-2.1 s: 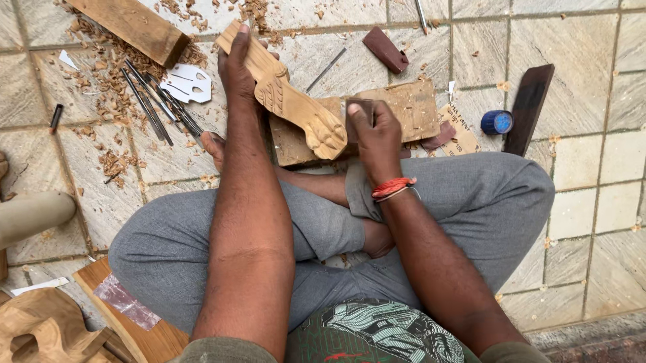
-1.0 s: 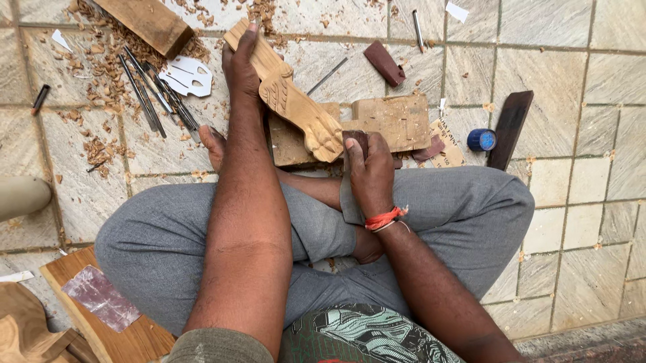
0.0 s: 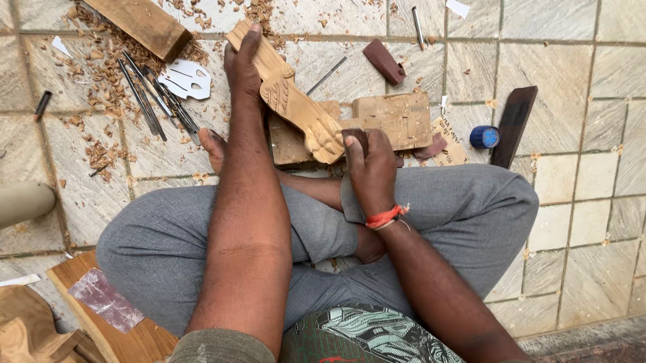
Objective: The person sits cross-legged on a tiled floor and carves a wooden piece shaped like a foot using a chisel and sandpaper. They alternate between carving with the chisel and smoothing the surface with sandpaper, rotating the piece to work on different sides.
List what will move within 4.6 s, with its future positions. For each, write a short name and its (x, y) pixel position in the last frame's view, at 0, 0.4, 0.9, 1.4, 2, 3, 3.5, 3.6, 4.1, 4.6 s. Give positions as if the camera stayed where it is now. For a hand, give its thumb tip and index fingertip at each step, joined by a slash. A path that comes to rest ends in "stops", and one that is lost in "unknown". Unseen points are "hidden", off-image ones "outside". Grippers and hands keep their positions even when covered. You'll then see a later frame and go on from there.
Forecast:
carved wooden paw-shaped leg: (287, 97) (288, 88) (286, 81) (297, 89) (294, 86) (296, 85) (291, 80) (288, 84) (273, 85) (279, 82)
flat folded sandpaper piece: (354, 140) (358, 127) (304, 136) (313, 156) (324, 133) (303, 150) (372, 122) (369, 141) (358, 135) (345, 129)
thin metal chisel: (326, 76) (326, 76) (326, 76) (326, 76) (326, 76) (326, 76) (326, 76) (326, 76) (326, 76) (359, 76)
left hand: (255, 27)/(240, 30) (257, 27)/(249, 27) (255, 26)/(250, 24) (258, 22)/(247, 21) (260, 23)/(252, 20) (257, 26)/(254, 21) (243, 24)/(236, 25) (242, 28)/(237, 32) (218, 26)/(207, 33) (218, 21)/(207, 31)
right hand: (349, 125)/(361, 134) (358, 131)/(366, 137) (328, 140)/(333, 138) (323, 134)/(332, 135) (338, 132)/(340, 129) (322, 149)/(328, 145) (375, 111)/(379, 115) (373, 122)/(379, 118) (330, 66)/(330, 64) (359, 83)/(351, 77)

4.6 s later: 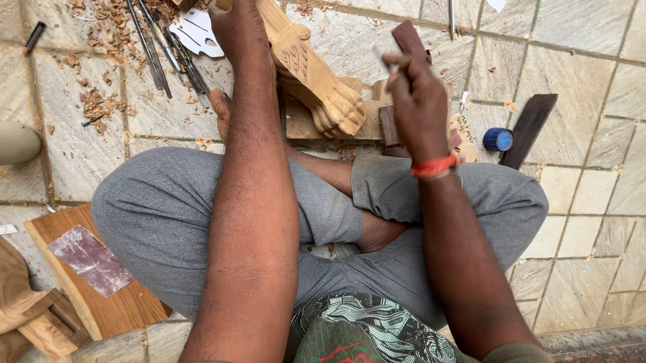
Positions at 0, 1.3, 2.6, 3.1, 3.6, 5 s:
thin metal chisel: (391, 69) (385, 138) (363, 131) (368, 127) (378, 124) (364, 125)
left hand: outside outside/(212, 1) (238, 5)/(240, 14) (241, 6)/(244, 14) (235, 6)/(240, 13) outside/(246, 9)
right hand: (393, 75)/(385, 68) (378, 134)/(380, 125) (366, 133)/(368, 124) (367, 129)/(369, 120) (375, 123)/(373, 116) (362, 127)/(366, 124)

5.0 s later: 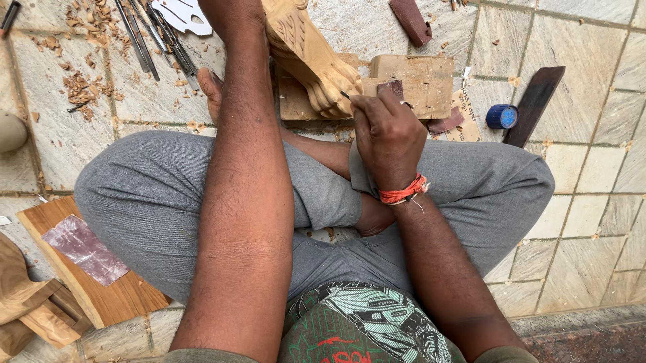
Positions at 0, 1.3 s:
carved wooden paw-shaped leg: (301, 45) (317, 42)
right hand: (353, 107)/(357, 103) (350, 101)/(349, 91)

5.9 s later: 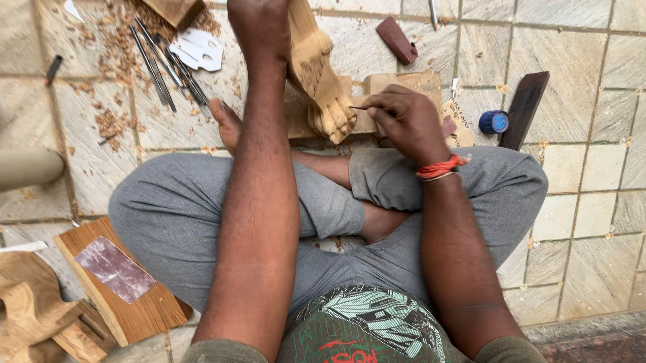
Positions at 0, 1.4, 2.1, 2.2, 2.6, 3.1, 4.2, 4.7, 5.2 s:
carved wooden paw-shaped leg: hidden (388, 98) (329, 1) outside (324, 3) (266, 46) (285, 28) (283, 26) (289, 28)
flat folded sandpaper piece: hidden (403, 127) (403, 127) (403, 127) (403, 127) hidden (330, 87) (325, 81) (329, 87)
thin metal chisel: (371, 109) (428, 79) (423, 88) (421, 85) (415, 97) (434, 96) stops
right hand: (372, 109)/(370, 102) (437, 84)/(441, 75) (424, 95)/(426, 87) (424, 93)/(426, 85) (412, 96)/(417, 87) (396, 118)/(407, 96) (326, 79)/(329, 76) (326, 81)/(329, 80) (331, 91)/(333, 87)

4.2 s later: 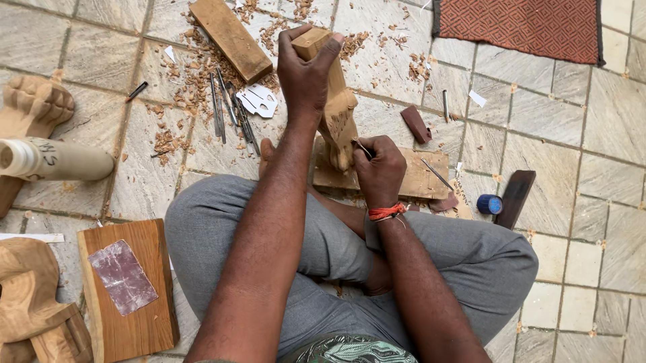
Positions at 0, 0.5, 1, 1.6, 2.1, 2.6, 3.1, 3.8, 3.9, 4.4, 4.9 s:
carved wooden paw-shaped leg: (333, 104) (333, 102) (337, 104) (343, 170) (355, 178) (357, 182) (361, 181) (334, 152) (319, 139) (332, 145) (342, 138)
flat folded sandpaper piece: (362, 149) (359, 145) (359, 150) (375, 178) (378, 176) (372, 178) (382, 172) (410, 175) (417, 175) (412, 185) (389, 183)
left hand: (337, 37)/(310, 28) (341, 38)/(313, 26) (345, 42)/(316, 30) (341, 151)/(304, 119) (337, 166)/(300, 139) (341, 167)/(302, 141) (352, 163)/(310, 137) (326, 122)/(282, 104) (305, 100)/(268, 94) (318, 84)/(312, 87) (335, 88)/(316, 84)
right hand: (357, 144)/(360, 142) (356, 146)/(359, 146) (358, 154)/(360, 152) (366, 180)/(369, 179) (373, 182)/(377, 177) (366, 180)/(372, 175) (382, 172)/(386, 169) (413, 167)/(412, 164) (418, 173)/(420, 167) (415, 180)/(416, 176) (395, 179)/(393, 176)

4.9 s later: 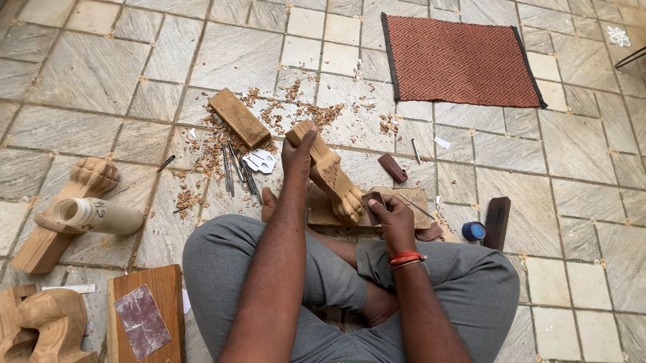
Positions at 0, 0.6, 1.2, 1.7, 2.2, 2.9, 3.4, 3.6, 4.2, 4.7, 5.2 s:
carved wooden paw-shaped leg: (327, 171) (341, 180) (347, 188) (350, 177) (350, 179) (352, 176) (353, 176) (352, 177) (353, 176) (352, 176) (347, 174)
flat folded sandpaper piece: (373, 207) (376, 222) (375, 233) hidden hidden hidden hidden hidden hidden hidden hidden
rolled maroon sandpaper: (393, 168) (393, 168) (395, 172) (367, 205) (367, 191) (366, 186) (366, 184) (365, 191) (363, 196) (363, 193) (359, 185)
left hand: (314, 131)/(302, 132) (342, 152)/(328, 145) (345, 151)/(334, 147) (355, 229)/(332, 201) (353, 230)/(334, 205) stops
right hand: (377, 201)/(376, 199) (379, 209)/(385, 205) (392, 171)/(400, 169) (355, 200)/(364, 204) (358, 188)/(371, 192) stops

